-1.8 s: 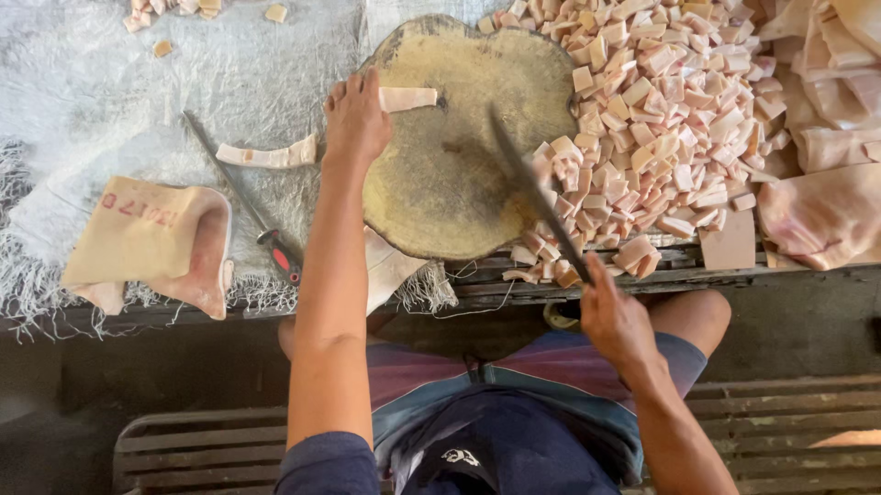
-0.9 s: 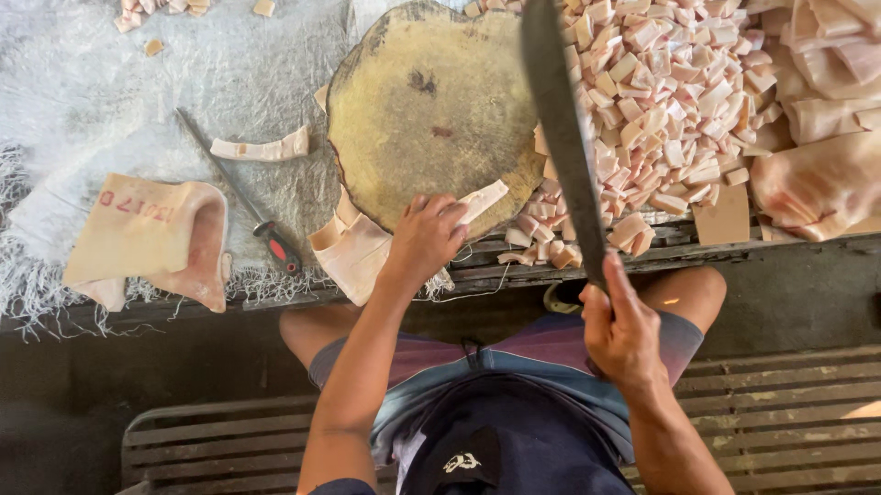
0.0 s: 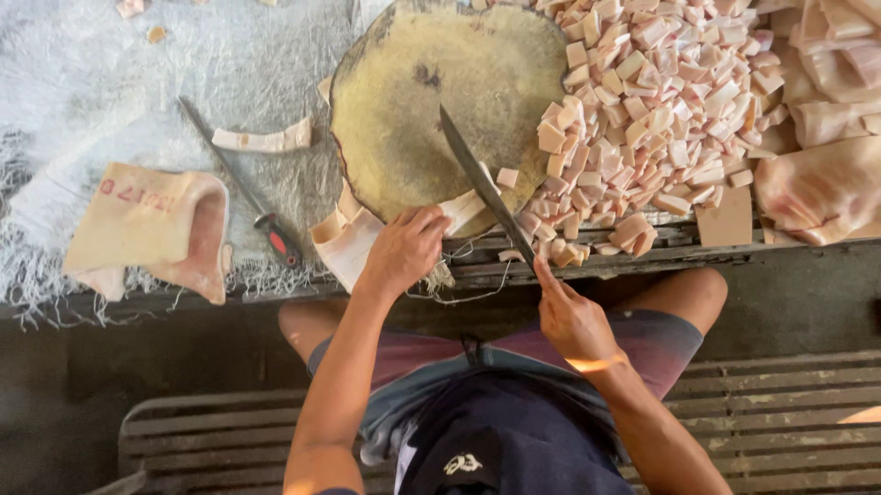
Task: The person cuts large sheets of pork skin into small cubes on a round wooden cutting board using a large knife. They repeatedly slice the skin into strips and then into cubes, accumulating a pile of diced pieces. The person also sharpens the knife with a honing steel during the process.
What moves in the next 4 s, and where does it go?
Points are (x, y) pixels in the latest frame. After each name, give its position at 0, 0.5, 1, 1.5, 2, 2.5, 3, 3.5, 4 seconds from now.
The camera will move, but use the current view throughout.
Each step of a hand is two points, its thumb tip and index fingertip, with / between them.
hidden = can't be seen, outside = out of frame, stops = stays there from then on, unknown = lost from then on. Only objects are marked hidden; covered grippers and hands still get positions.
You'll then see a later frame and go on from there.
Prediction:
large machete knife: (498, 209) (485, 208) (522, 193) (482, 238) (560, 180) (445, 188) (526, 203) (565, 205) (547, 171)
short pork skin strip: (457, 210) (459, 209) (459, 214) (475, 210) hidden hidden hidden hidden hidden
curved pork skin strip: (264, 142) (264, 142) (264, 142) (264, 142) (264, 142) (254, 135) (300, 163) (451, 195) (460, 198)
left hand: (440, 239)/(446, 222) (446, 234)/(453, 221) (449, 238)/(451, 225) (411, 230)/(416, 223) (385, 191)/(390, 169) (291, 156)/(287, 121) (318, 170)/(307, 156) (486, 204)/(474, 172) (473, 218)/(465, 179)
right hand: (545, 297)/(539, 252) (544, 307)/(537, 264) (552, 308)/(554, 280) (548, 329)/(546, 283) (571, 255)/(591, 213) (457, 233)/(462, 198) (542, 256)/(553, 222) (572, 268)/(587, 230) (578, 277)/(590, 239)

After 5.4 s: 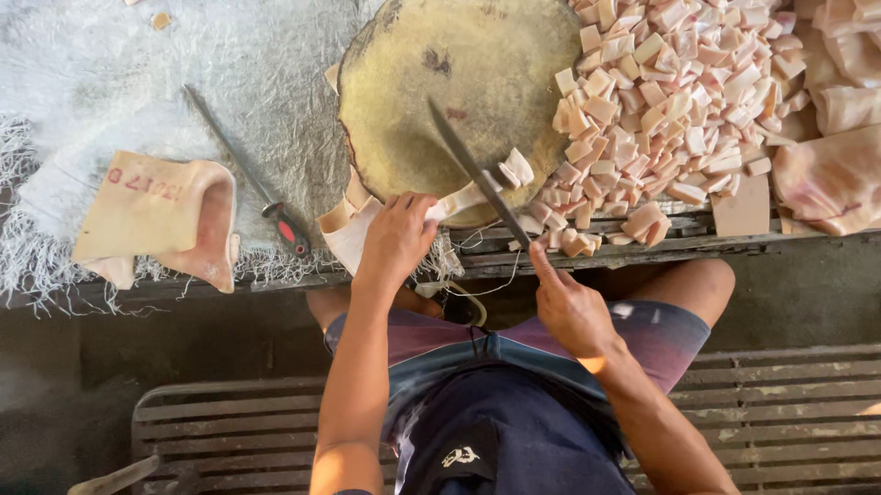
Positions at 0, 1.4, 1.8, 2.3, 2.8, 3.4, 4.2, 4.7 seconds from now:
large machete knife: (493, 197) (532, 182) (498, 202) (522, 187) (475, 147) (490, 178) (542, 203) (518, 190)
wide pork skin strip: (332, 78) (332, 78) (332, 78) (332, 78) (331, 91) (331, 96) (471, 190) (469, 197)
left hand: (432, 226)/(431, 205) (460, 222)/(449, 199) (453, 228)/(432, 205) (393, 183)/(386, 175) (338, 118)/(330, 115) (334, 93)/(334, 99) (465, 208)/(470, 191) (442, 224)/(446, 194)
right hand: (546, 286)/(547, 240) (568, 290)/(579, 251) (549, 297)/(553, 248) (567, 262)/(580, 225) (489, 207)/(499, 173) (503, 229)/(511, 197) (562, 275)/(572, 238) (557, 280)/(557, 235)

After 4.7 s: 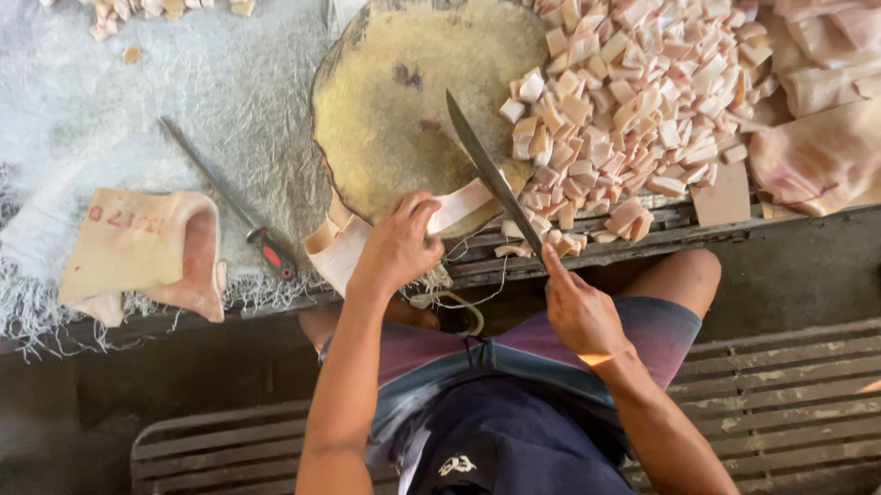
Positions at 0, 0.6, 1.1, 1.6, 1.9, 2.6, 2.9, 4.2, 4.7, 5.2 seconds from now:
large machete knife: (507, 197) (493, 201) (477, 204) (461, 203) (525, 163) (483, 220) (514, 172) (499, 185) (502, 184) (548, 159)
wide pork skin strip: (457, 206) (448, 217) (444, 211) (440, 207) (439, 209) (443, 212) hidden hidden hidden hidden
pale pork skin sheet: (337, 247) (337, 247) (337, 247) (337, 247) (337, 247) (337, 247) (337, 247) (356, 243) (319, 256) (438, 150)
left hand: (432, 234)/(434, 204) (418, 235)/(427, 216) (420, 224)/(429, 212) (419, 226)/(430, 210) (424, 225)/(428, 218) (398, 238)/(401, 230) (451, 235)/(456, 215) (363, 242)/(333, 223) (322, 266)/(320, 253) (436, 105)/(431, 82)
right hand: (551, 284)/(548, 239) (546, 289)/(542, 247) (534, 301)/(524, 256) (528, 297)/(521, 255) (571, 295)/(583, 253) (547, 309)/(548, 268) (585, 249)/(574, 210) (508, 228)/(498, 226) (502, 226)/(499, 224) (544, 228)/(534, 228)

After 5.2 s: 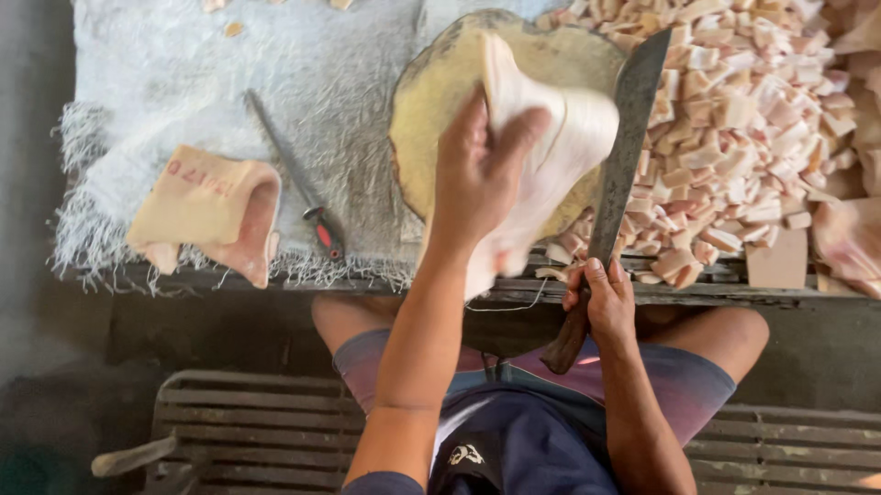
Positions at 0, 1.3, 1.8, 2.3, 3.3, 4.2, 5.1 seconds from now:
large machete knife: (614, 193) (569, 196) (553, 233) (520, 224) (588, 249) (623, 263) (573, 226)
pale pork skin sheet: (534, 165) (503, 178) (503, 182) (492, 194) (553, 178) (528, 189) (514, 195)
left hand: (539, 121)/(537, 98) (422, 219)/(423, 220) (413, 224)/(413, 217) (405, 240)/(408, 237) (439, 212)/(388, 188) (506, 176)/(502, 162) (484, 200)/(477, 183)
right hand: (594, 258)/(583, 256) (612, 299)/(614, 295) (598, 331)/(611, 327) (556, 298)/(572, 295) (592, 309)/(589, 324) (621, 314)/(618, 299) (596, 318)/(606, 276)

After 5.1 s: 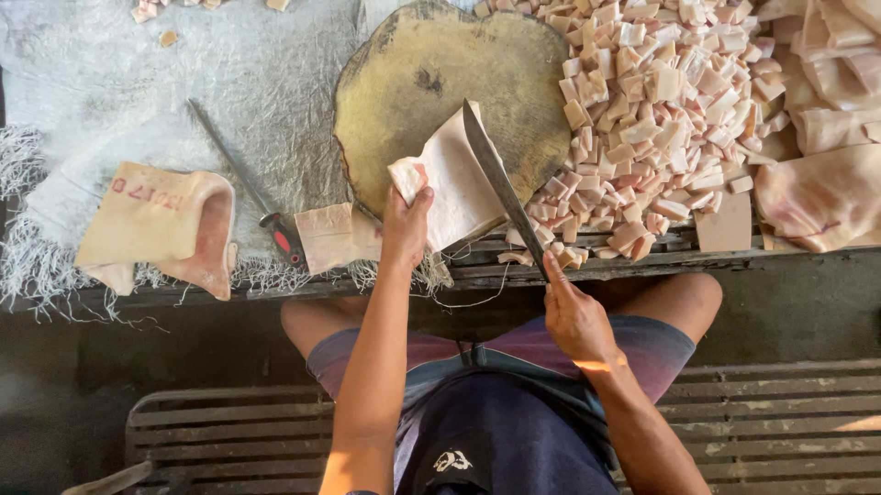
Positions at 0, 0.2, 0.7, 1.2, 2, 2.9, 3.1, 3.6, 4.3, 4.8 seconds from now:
large machete knife: (512, 203) (511, 196) (516, 217) (489, 203) (495, 208) (500, 187) (490, 195) (495, 223) (480, 190) (484, 192)
pale pork skin sheet: (454, 182) (453, 183) (455, 188) (445, 205) (435, 226) (446, 176) (443, 179) (440, 203) (443, 209) (446, 214)
long pork skin strips: hidden hidden hidden hidden (487, 188) (488, 157) stops
left hand: (427, 190)/(418, 174) (427, 190)/(417, 172) (430, 197)/(421, 176) (425, 221)/(413, 199) (415, 219)/(407, 197) (441, 201)/(419, 176) (438, 198)/(418, 170) (438, 202)/(414, 172) (440, 225)/(422, 193) (441, 237)/(425, 205)
right hand: (547, 289)/(550, 247) (552, 285)/(553, 245) (566, 305)/(565, 259) (532, 292)/(532, 249) (539, 281)/(536, 233) (541, 282)/(542, 238) (533, 277)/(531, 233) (541, 299)/(539, 253) (525, 273)/(526, 231) (528, 284)/(529, 239)

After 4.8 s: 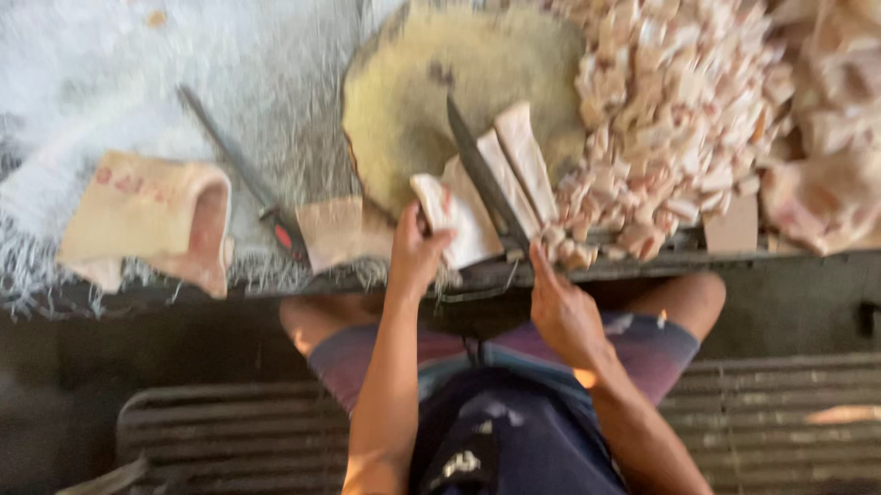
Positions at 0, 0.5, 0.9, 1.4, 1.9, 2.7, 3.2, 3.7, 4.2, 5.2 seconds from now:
large machete knife: (496, 195) (538, 190) (496, 197) (513, 208) (518, 186) (486, 203) (505, 194) (497, 187) (496, 209) (605, 206)
long pork skin strips: (523, 165) (523, 165) (523, 165) (523, 165) (523, 165) (523, 165) (523, 165) (523, 165) (523, 165) (543, 128)
left hand: (451, 241)/(434, 207) (446, 198)/(446, 173) (435, 200)/(419, 173) (422, 211)/(418, 197) (431, 199)/(429, 187) (426, 200)/(425, 192) (438, 191)/(433, 183) (424, 185)/(418, 184) (422, 208)/(407, 181) (506, 164)/(493, 137)
right hand: (538, 290)/(540, 244) (567, 280)/(574, 236) (543, 289)/(541, 246) (553, 293)/(554, 248) (553, 289)/(558, 249) (538, 297)/(535, 253) (546, 295)/(548, 253) (563, 291)/(564, 249) (550, 292)/(548, 249) (605, 267)/(623, 227)

